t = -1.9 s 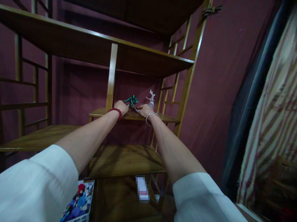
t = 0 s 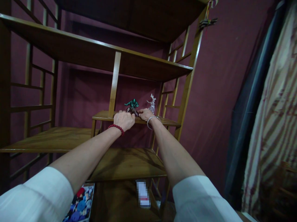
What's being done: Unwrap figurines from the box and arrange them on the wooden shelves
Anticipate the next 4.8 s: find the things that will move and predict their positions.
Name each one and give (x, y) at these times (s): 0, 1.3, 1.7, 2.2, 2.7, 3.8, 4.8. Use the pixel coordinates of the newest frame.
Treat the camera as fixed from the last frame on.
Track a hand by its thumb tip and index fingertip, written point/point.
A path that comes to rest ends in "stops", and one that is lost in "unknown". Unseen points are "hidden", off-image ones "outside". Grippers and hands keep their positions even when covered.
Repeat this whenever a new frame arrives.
left hand: (134, 114)/(128, 118) (134, 114)/(128, 118) (134, 114)/(128, 118) (133, 114)/(128, 118) (133, 114)/(128, 117) (127, 133)/(131, 119) (126, 136)/(131, 119)
right hand: (139, 116)/(137, 113) (140, 116)/(137, 113) (140, 116)/(137, 113) (140, 116)/(137, 113) (141, 115)/(138, 113) (141, 122)/(137, 120) (157, 117)/(160, 111)

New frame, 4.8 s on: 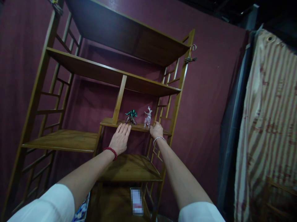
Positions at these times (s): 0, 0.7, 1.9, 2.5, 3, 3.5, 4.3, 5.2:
right hand: (152, 126)/(154, 122) (145, 120)/(151, 120) (146, 120)/(149, 120) (147, 120)/(150, 120) (148, 120)/(154, 119) (140, 122)/(142, 119) (132, 123)/(135, 121) (135, 123)/(137, 122)

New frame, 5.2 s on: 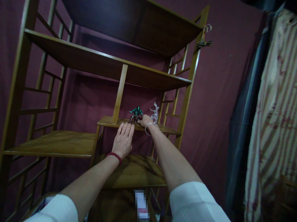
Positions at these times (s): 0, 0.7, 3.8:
green and dark brown figurine: (136, 114) (136, 114) (111, 139)
right hand: (138, 122)/(140, 120) (138, 122)/(141, 121) outside

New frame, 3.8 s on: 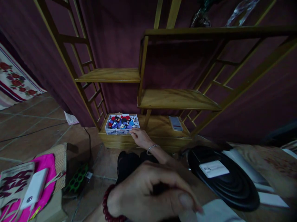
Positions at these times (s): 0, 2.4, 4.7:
left hand: (175, 194)/(180, 188) (121, 128)/(121, 128) unknown
right hand: (133, 134)/(129, 133) (128, 128)/(125, 128) (129, 128)/(129, 124)

